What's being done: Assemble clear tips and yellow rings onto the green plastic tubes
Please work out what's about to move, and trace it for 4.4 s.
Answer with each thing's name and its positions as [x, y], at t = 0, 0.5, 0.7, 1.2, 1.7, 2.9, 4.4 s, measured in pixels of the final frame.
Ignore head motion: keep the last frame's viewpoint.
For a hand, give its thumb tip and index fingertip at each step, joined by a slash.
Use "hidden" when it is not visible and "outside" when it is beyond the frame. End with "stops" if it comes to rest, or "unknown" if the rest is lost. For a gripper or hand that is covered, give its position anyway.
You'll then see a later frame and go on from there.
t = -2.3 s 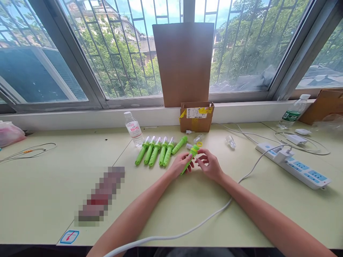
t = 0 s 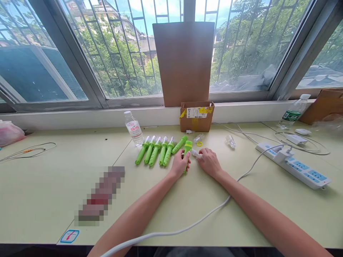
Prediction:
white inner tip: [196, 153] [203, 149] [205, 149] [204, 155] [204, 155] [204, 156] [183, 137]
left hand: [191, 152]/[189, 154] [189, 157]/[189, 152] [190, 159]/[191, 154] [192, 162]/[194, 157] [192, 162]/[193, 157] [192, 162]/[193, 158] [188, 154]/[185, 153]
right hand: [198, 157]/[198, 155] [211, 146]/[207, 149] [213, 146]/[209, 150] [206, 151]/[205, 155] [203, 153]/[206, 154] [203, 153]/[207, 155] [200, 147]/[198, 144]

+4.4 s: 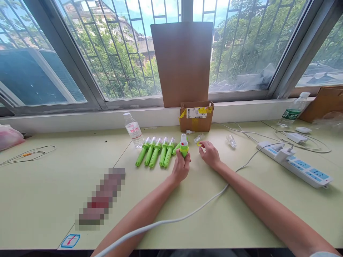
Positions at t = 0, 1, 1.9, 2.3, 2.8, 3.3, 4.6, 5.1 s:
green plastic tube: [184, 152] [186, 152] [189, 154] [191, 158] [189, 159] [189, 160] [185, 159] [183, 158]
white inner tip: [184, 138] [188, 139] [199, 143] [206, 149] [200, 154] [200, 156] hidden hidden
clear plastic cap: [199, 139] [200, 142] [205, 148] [218, 145] [203, 153] [202, 155] stops
left hand: [189, 155]/[186, 154] [190, 156]/[187, 154] [192, 157]/[189, 153] [192, 160]/[192, 155] [194, 163]/[190, 157] [196, 162]/[192, 156] [194, 164]/[190, 159] [193, 162]/[193, 156]
right hand: [201, 148]/[199, 144] [200, 143]/[201, 140] [203, 150]/[204, 144] [223, 141]/[225, 137] [202, 149]/[203, 151] [201, 150]/[202, 155] [195, 162]/[194, 158] [196, 158]/[195, 156]

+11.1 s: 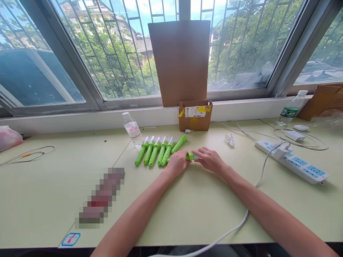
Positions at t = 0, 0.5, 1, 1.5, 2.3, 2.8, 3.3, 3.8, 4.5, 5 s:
green plastic tube: [182, 158] [181, 156] [186, 159] [186, 160] [187, 159] [187, 161] [189, 163] stops
left hand: [189, 161]/[188, 156] [187, 158]/[188, 159] [193, 164]/[190, 160] [195, 163]/[192, 163] [190, 161]/[192, 162] [196, 163]/[191, 165] [196, 168]/[190, 163] [195, 165]/[192, 161] [202, 167]/[193, 168] [198, 166]/[193, 165]
right hand: [196, 159]/[193, 154] [196, 162]/[194, 157] [197, 158]/[192, 154] [199, 158]/[190, 157] [202, 162]/[200, 161] [200, 154]/[194, 155] [203, 158]/[199, 159] [204, 156]/[200, 157] [200, 153]/[200, 157] [205, 156]/[202, 158]

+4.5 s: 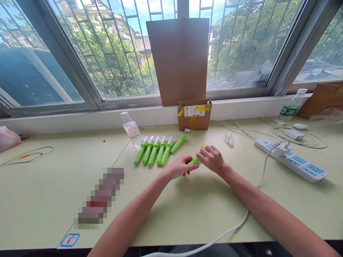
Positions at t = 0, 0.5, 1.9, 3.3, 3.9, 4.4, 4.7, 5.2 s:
left hand: [201, 166]/[192, 167] [198, 166]/[193, 165] [194, 166]/[193, 163] [185, 163]/[184, 164] [189, 161]/[187, 158] [191, 162]/[186, 157] [187, 162]/[189, 158] [188, 161]/[186, 160]
right hand: [200, 153]/[200, 156] [205, 155]/[202, 157] [206, 159]/[202, 159] [207, 158]/[202, 157] [207, 158]/[202, 157] [196, 162]/[193, 155] [194, 162]/[194, 156] [195, 159]/[195, 152]

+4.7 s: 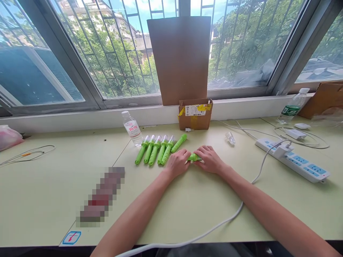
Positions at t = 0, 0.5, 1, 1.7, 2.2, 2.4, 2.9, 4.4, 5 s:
green plastic tube: [187, 158] [187, 157] [186, 155] [179, 151] stops
clear plastic cap: [201, 157] [199, 153] [196, 148] [185, 142] [184, 142] [184, 142] [186, 142] [181, 141] [182, 141]
yellow ring: hidden hidden hidden hidden [205, 151] [205, 150] [209, 146] [214, 142] [213, 143]
left hand: [188, 161]/[189, 157] [189, 161]/[187, 159] [187, 158]/[186, 155] [180, 156]/[182, 151] [179, 157]/[181, 151] [180, 157]/[181, 151] [187, 158]/[187, 151] [186, 157]/[182, 154] [187, 157]/[184, 149]
right hand: [194, 162]/[194, 155] [195, 158]/[196, 151] [200, 154]/[199, 144] [206, 151]/[199, 148] [205, 151]/[200, 152] [206, 150]/[201, 150] [209, 147]/[205, 145] [211, 145]/[210, 140] [211, 146]/[209, 140]

